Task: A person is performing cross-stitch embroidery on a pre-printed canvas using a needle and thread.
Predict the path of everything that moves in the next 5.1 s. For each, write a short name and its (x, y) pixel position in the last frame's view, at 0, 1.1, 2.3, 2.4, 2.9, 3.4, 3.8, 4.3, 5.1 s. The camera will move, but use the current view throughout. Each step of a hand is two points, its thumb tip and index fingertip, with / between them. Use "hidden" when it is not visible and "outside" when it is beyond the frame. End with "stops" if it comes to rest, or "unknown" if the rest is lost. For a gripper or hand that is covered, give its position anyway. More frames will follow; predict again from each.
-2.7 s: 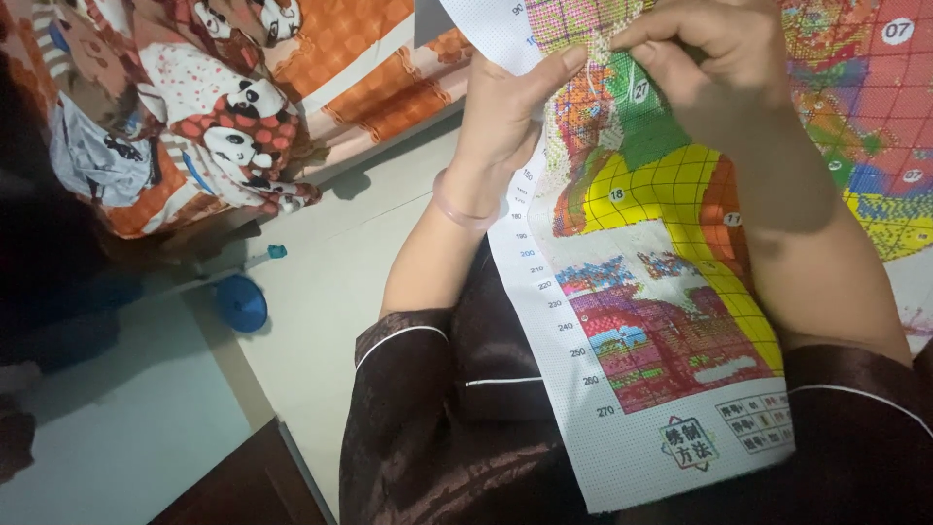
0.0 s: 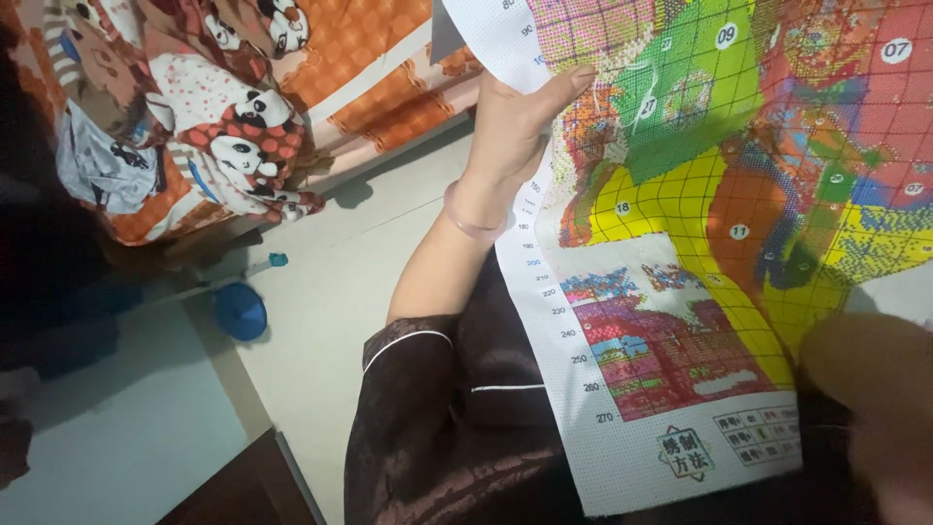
needle with cream thread: hidden hidden (628, 79) (622, 76) (613, 73) (615, 71) (615, 74) (618, 76) (672, 87)
right hand: (781, 162)/(852, 215) (591, 98)/(567, 97) (654, 69)/(646, 70) (650, 65)/(638, 63) (661, 76)/(627, 68) (652, 61)/(628, 61) (646, 61)/(629, 63) (642, 62)/(635, 63) (769, 65)/(728, 64)

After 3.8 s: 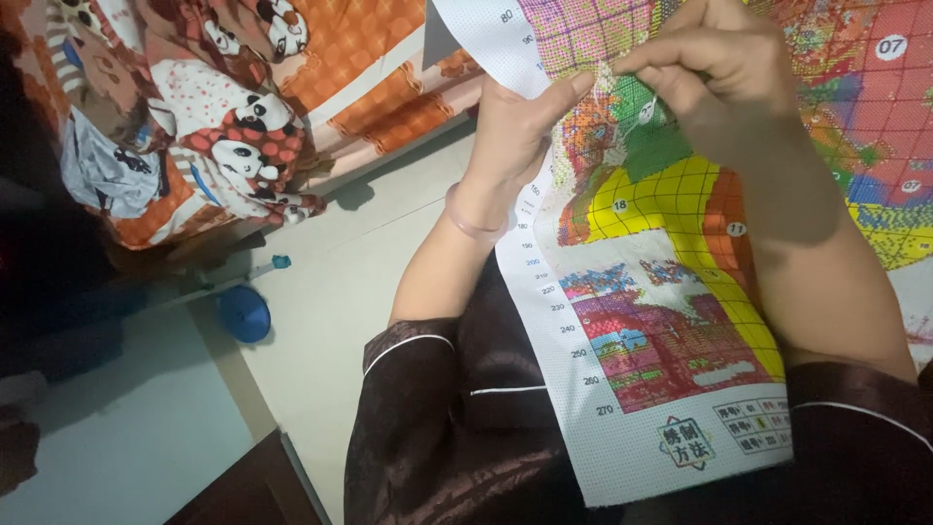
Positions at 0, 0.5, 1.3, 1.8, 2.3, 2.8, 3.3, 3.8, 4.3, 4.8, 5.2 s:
needle with cream thread: (608, 73) (611, 75) (663, 86) (621, 77) (645, 96) (607, 71) (610, 74) (611, 73) (610, 74) (623, 68) (636, 62)
left hand: (589, 82)/(572, 29) (593, 83)/(577, 28) (589, 82)/(571, 30) (588, 74)/(564, 13) (586, 75)/(565, 18) (587, 79)/(566, 24) (587, 81)/(569, 26) (595, 80)/(575, 29) (596, 81)/(580, 35) (589, 81)/(574, 36) (587, 78)/(571, 30)
right hand: (639, 59)/(622, 62) (634, 61)/(627, 61) (757, 62)/(719, 62) (653, 67)/(645, 69) (679, 81)/(683, 100) (648, 72)/(620, 67) (647, 68)/(623, 64) (644, 60)/(629, 59) (637, 63)/(628, 61) (634, 71)/(596, 81) (688, 16)/(658, 35)

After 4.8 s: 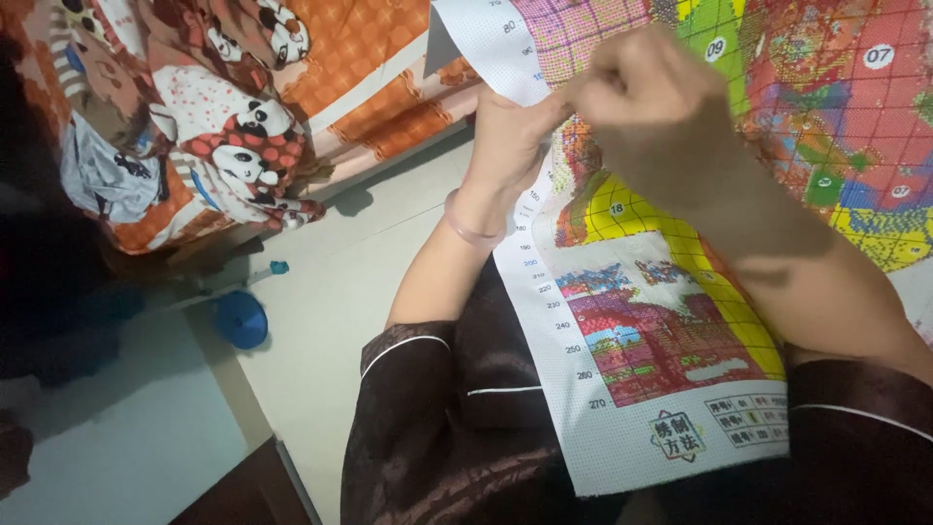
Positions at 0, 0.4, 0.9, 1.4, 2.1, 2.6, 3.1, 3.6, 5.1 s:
needle with cream thread: (614, 77) (626, 71) (656, 118) (583, 70) (586, 74) (594, 78) (590, 76) (591, 77) (646, 126)
left hand: (582, 90)/(567, 46) (580, 86)/(564, 41) (568, 84)/(548, 37) (564, 81)/(546, 33) (569, 85)/(553, 36) (574, 87)/(562, 48) (575, 89)/(563, 45) (577, 85)/(561, 45) (583, 88)/(568, 51)
right hand: (624, 80)/(588, 89) (673, 28)/(646, 46) (694, 81)/(684, 83) (620, 67)/(598, 60) (626, 59)/(604, 65) (623, 64)/(607, 64) (635, 70)/(606, 68) (623, 67)/(605, 62) (701, 106)/(678, 144)

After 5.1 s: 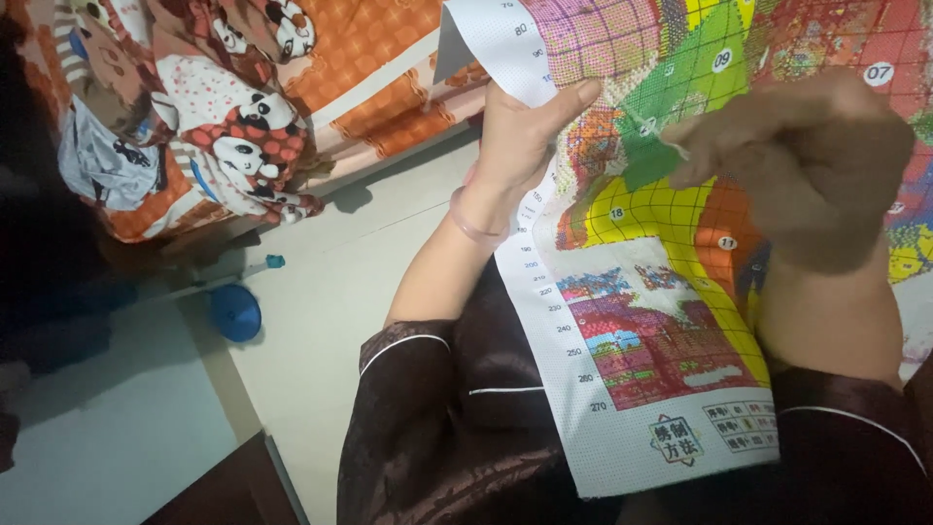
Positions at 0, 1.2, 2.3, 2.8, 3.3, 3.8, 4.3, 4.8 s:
needle with cream thread: (659, 134) (609, 82) (612, 82) (630, 93) (654, 109) (629, 95) (612, 78) (615, 78)
right hand: (716, 117)/(691, 154) (649, 73)/(625, 74) (639, 75)/(630, 68) (632, 83)/(611, 96) (745, 41)/(737, 46) (644, 88)/(640, 88) (654, 76)/(627, 72) (643, 63)/(631, 67)

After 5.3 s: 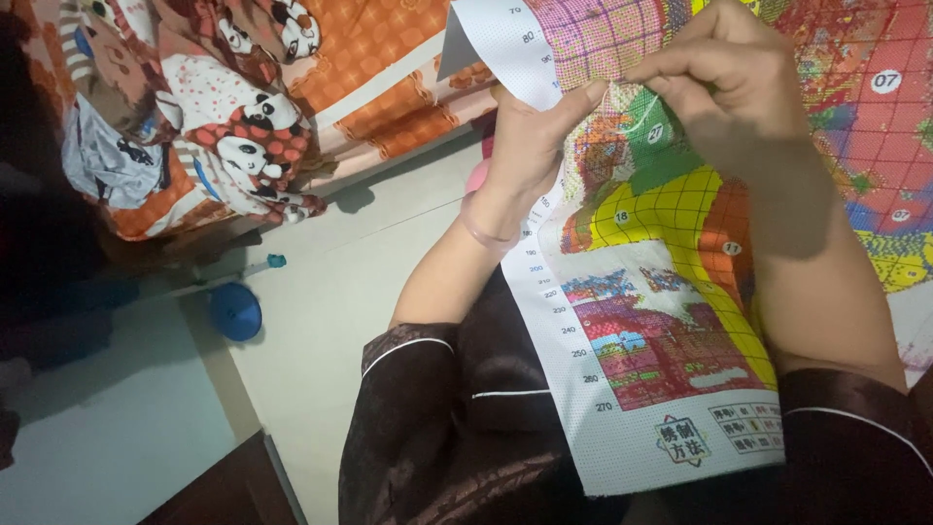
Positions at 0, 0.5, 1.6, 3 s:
needle with cream thread: (620, 80) (619, 81) (666, 117) (615, 87)
right hand: (657, 70)/(637, 66) (640, 69)/(631, 64) (737, 126)/(716, 135) (659, 89)/(632, 80)

